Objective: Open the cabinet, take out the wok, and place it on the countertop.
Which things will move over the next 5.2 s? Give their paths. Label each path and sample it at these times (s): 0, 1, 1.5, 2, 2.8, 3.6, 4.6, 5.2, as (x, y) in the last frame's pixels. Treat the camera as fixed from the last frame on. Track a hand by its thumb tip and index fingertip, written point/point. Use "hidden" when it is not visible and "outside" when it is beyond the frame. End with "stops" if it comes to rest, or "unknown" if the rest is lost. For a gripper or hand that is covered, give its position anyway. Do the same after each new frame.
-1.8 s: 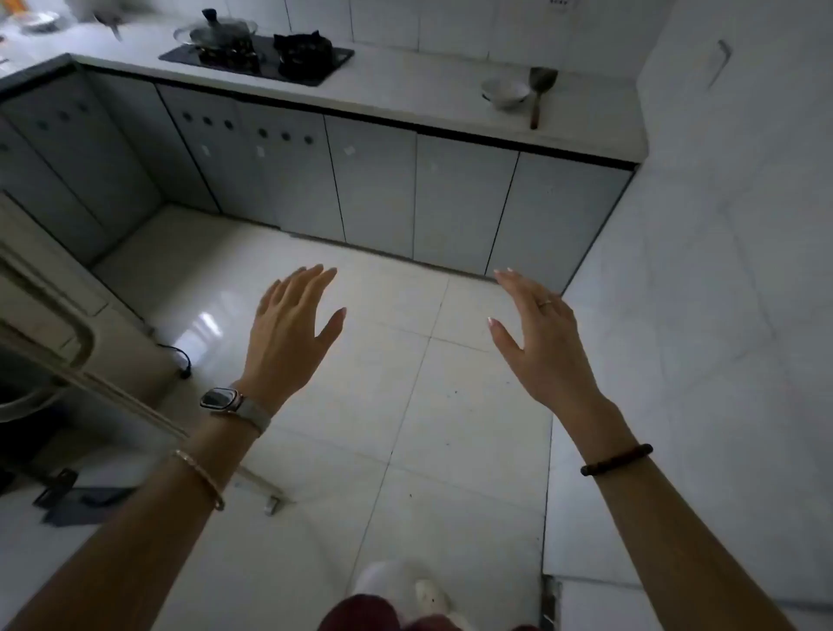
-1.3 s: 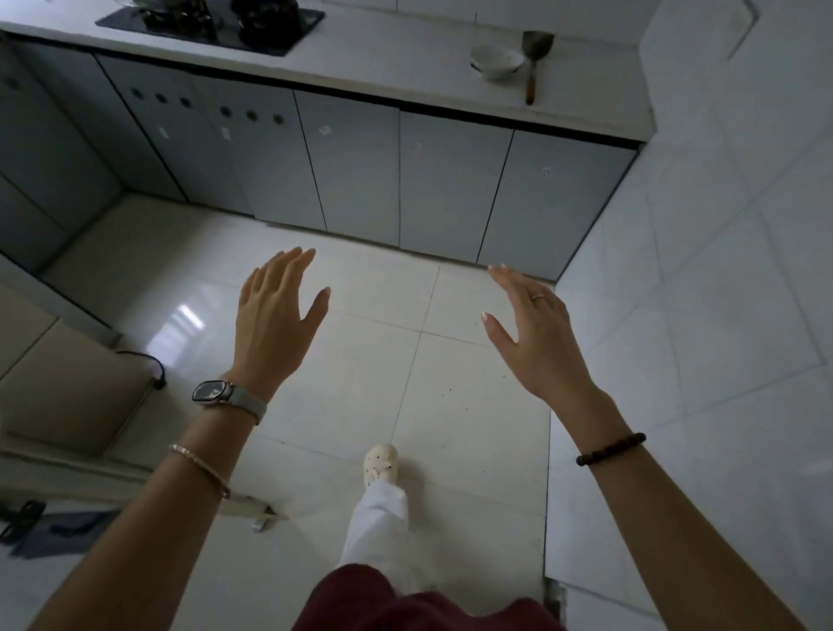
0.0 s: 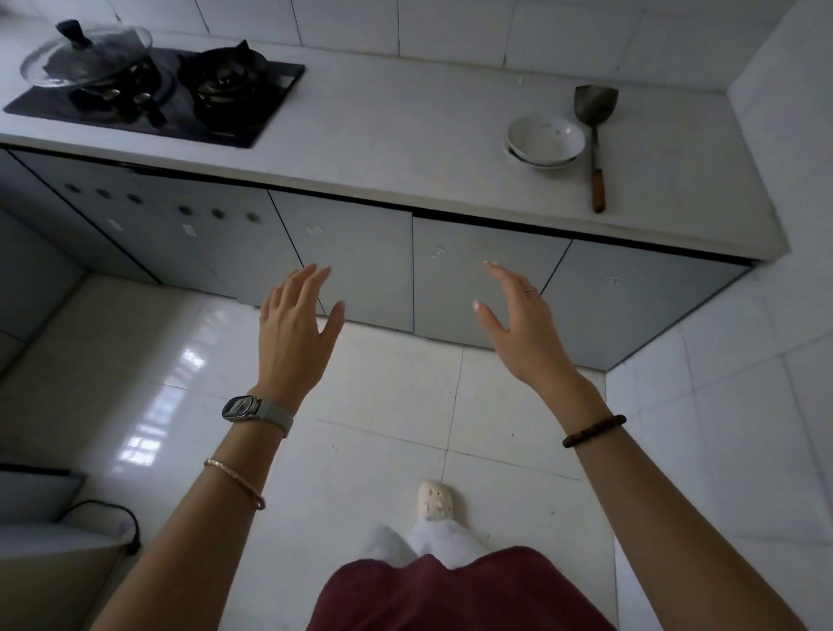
gray cabinet door with black frame: (469, 277) (469, 277) (485, 287) (491, 298) (518, 338) (546, 352) (555, 342) (555, 342)
left hand: (341, 302)/(325, 271) (377, 171)/(378, 151) (383, 170)/(386, 153) (399, 183)/(403, 169) (477, 263)/(481, 242) (465, 277)/(464, 268) (368, 199)/(383, 209) (370, 199)/(387, 207)
right hand: (479, 301)/(488, 262) (448, 205)/(437, 208) (441, 206)/(434, 215) (447, 224)/(432, 231) (547, 326)/(518, 336) (599, 305)/(586, 321) (440, 168)/(447, 153) (448, 162)/(452, 144)

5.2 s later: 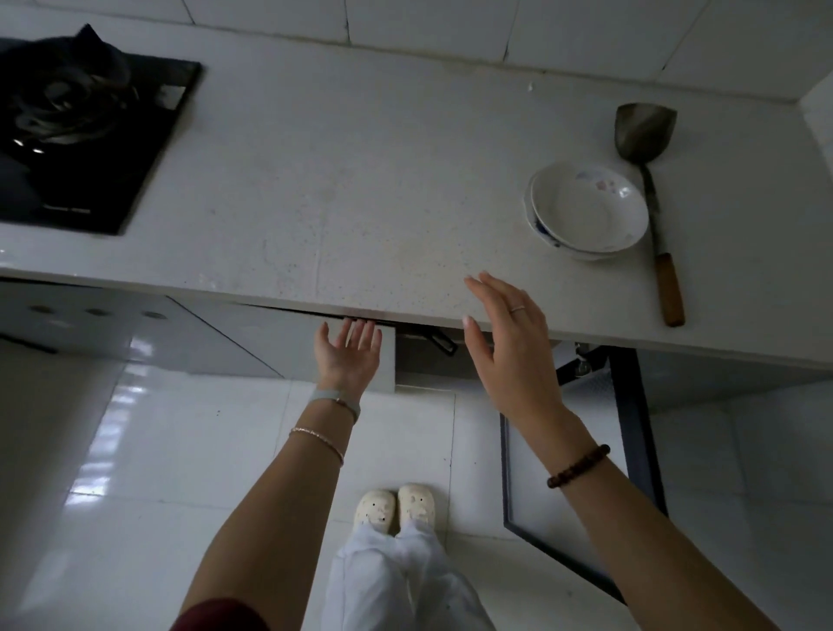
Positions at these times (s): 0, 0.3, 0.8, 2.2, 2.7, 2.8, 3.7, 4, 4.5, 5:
gray cabinet door with black frame: (302, 345) (292, 355) (252, 381) (187, 399) stops
black wok with long handle: (409, 278) (409, 278) (409, 278) (409, 278) (409, 278) (409, 278) (409, 278) (338, 313) (339, 310) (328, 335)
left hand: (332, 320)/(359, 318) (304, 373)/(335, 367) (193, 459)/(218, 468) (73, 480)/(72, 443) (291, 456)/(281, 416) (310, 441)/(300, 404) (370, 357)/(372, 346) (374, 335)/(390, 334) (391, 328)/(396, 338) (387, 361)/(389, 376)
right hand: (470, 317)/(474, 279) (415, 335)/(414, 296) (217, 391)/(203, 352) (188, 461)/(186, 415) (400, 426)/(405, 390) (410, 415)/(417, 383) (426, 350)/(436, 333) (395, 356)/(401, 353) (382, 352)/(384, 354) (381, 392)/(383, 385)

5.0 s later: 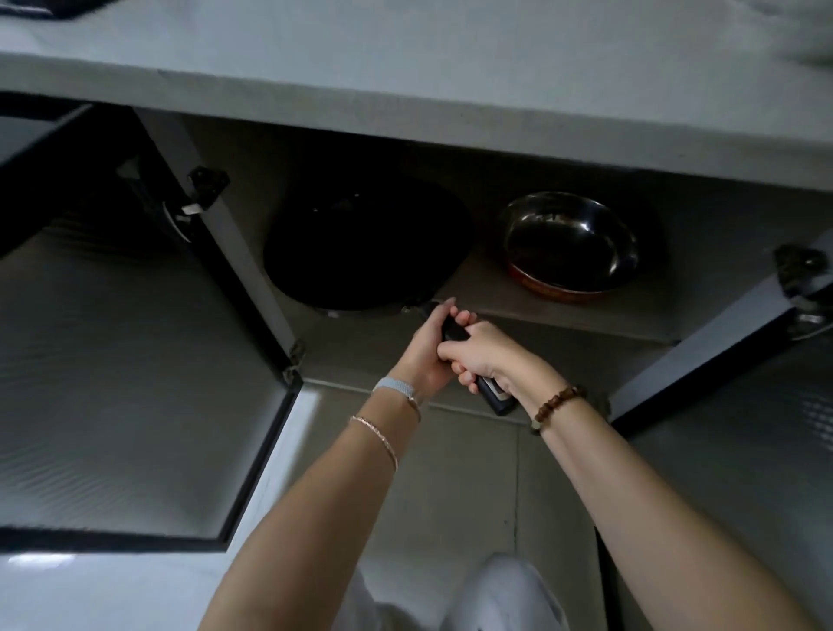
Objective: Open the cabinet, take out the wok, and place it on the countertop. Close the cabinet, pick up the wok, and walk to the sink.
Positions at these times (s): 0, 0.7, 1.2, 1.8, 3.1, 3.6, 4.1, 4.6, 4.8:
black wok with long handle: (367, 245) (257, 306) hidden hidden outside outside outside stops
left hand: (455, 304)/(460, 321) (545, 408)/(594, 462) unknown
right hand: (444, 352)/(446, 345) (585, 599)/(584, 573) unknown

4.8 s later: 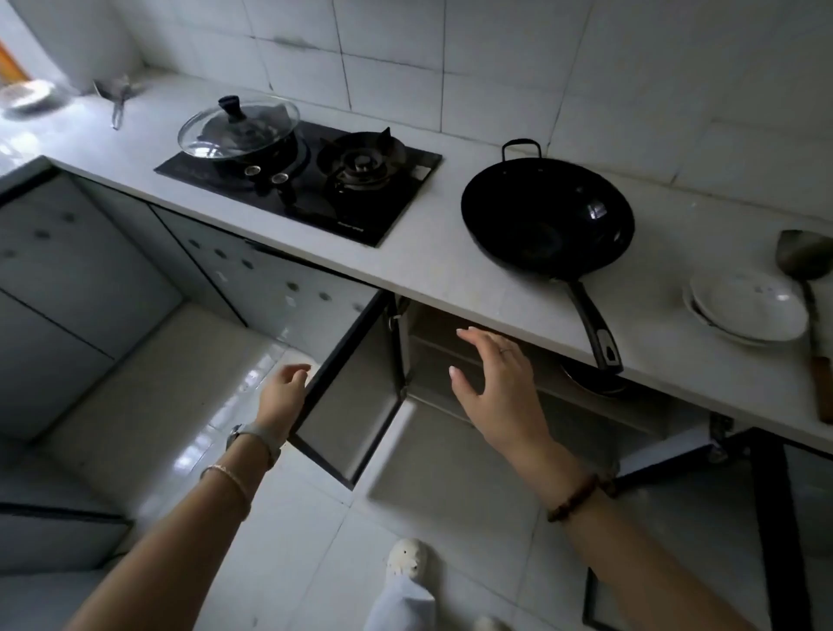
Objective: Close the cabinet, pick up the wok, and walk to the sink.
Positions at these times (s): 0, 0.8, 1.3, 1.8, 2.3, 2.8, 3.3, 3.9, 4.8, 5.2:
gray cabinet door with black frame: (696, 540) (696, 540) (696, 540) (696, 540) (696, 540) (696, 540) (716, 567) (686, 538) (629, 440) (637, 426)
gray cabinet door with black frame: (349, 394) (354, 393) (399, 396) (444, 373) (447, 361) stops
left hand: (302, 375)/(312, 371) (300, 384)/(307, 393) (396, 400)/(400, 412) (500, 366)/(508, 365) (523, 355)/(517, 340) (585, 439)/(591, 426) (664, 484)/(672, 469) (575, 446)/(585, 432) (467, 395)/(474, 377) (475, 391)/(480, 373)
right hand: (454, 367)/(460, 330) (397, 333)/(401, 307) (518, 359)/(528, 329) (703, 425)/(718, 402) (715, 441)/(733, 417) (793, 526)/(813, 510) outside (745, 610)/(752, 629) (600, 403)/(588, 401) (607, 377)/(589, 369)

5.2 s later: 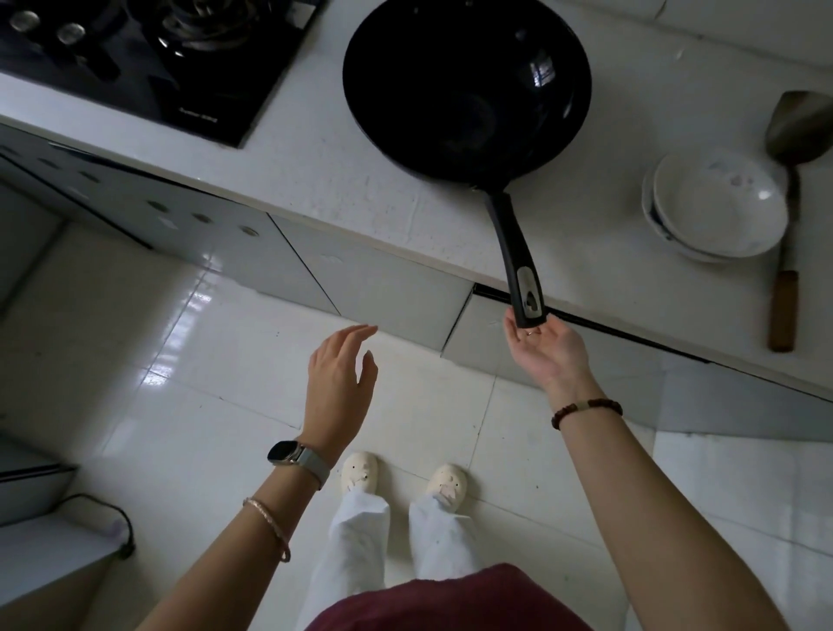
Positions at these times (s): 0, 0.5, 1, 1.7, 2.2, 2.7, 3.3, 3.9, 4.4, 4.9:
black wok with long handle: (466, 87) (466, 87) (466, 87) (465, 86) (458, 76) (292, 23) outside outside outside outside
left hand: (365, 355)/(373, 330) (395, 335)/(403, 310) (487, 252)/(486, 248) (535, 217)/(534, 230) (550, 202)/(543, 224) (449, 170)/(450, 198) (49, 207)/(66, 239) outside outside outside
right hand: (538, 315)/(518, 304) (544, 311)/(521, 312) (546, 270)/(517, 276) (498, 244)/(494, 257) (514, 244)/(511, 252) (421, 229)/(424, 235) (60, 289)/(72, 290) outside outside outside

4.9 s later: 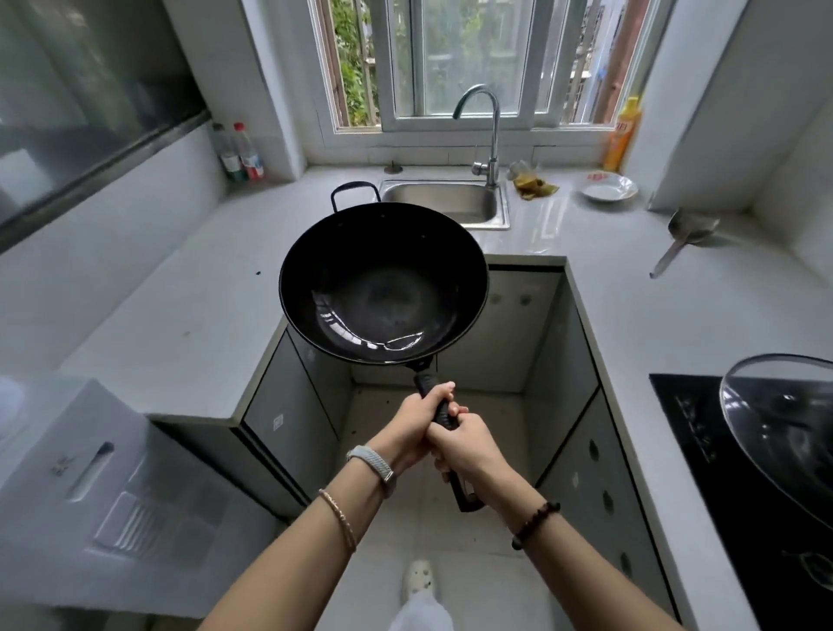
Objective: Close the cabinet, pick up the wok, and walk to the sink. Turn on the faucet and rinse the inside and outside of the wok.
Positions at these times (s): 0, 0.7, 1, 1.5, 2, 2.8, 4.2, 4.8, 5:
black wok with long handle: (383, 282) (406, 205) (422, 184) (429, 176) (428, 174) (429, 179) (435, 184) stops
left hand: (456, 386)/(451, 401) (449, 268)/(444, 272) (465, 235)/(461, 238) (466, 215)/(463, 215) (457, 207)/(453, 207) (455, 206)/(451, 208) (419, 155)/(420, 147) (408, 159)/(408, 152) (409, 157)/(407, 149)
right hand: (426, 429)/(435, 439) (427, 282)/(432, 283) (449, 251)/(453, 249) (450, 226)/(453, 227) (440, 215)/(443, 216) (436, 212)/(438, 214) (476, 146)/(478, 139) (471, 150)/(477, 141) (469, 152)/(472, 144)

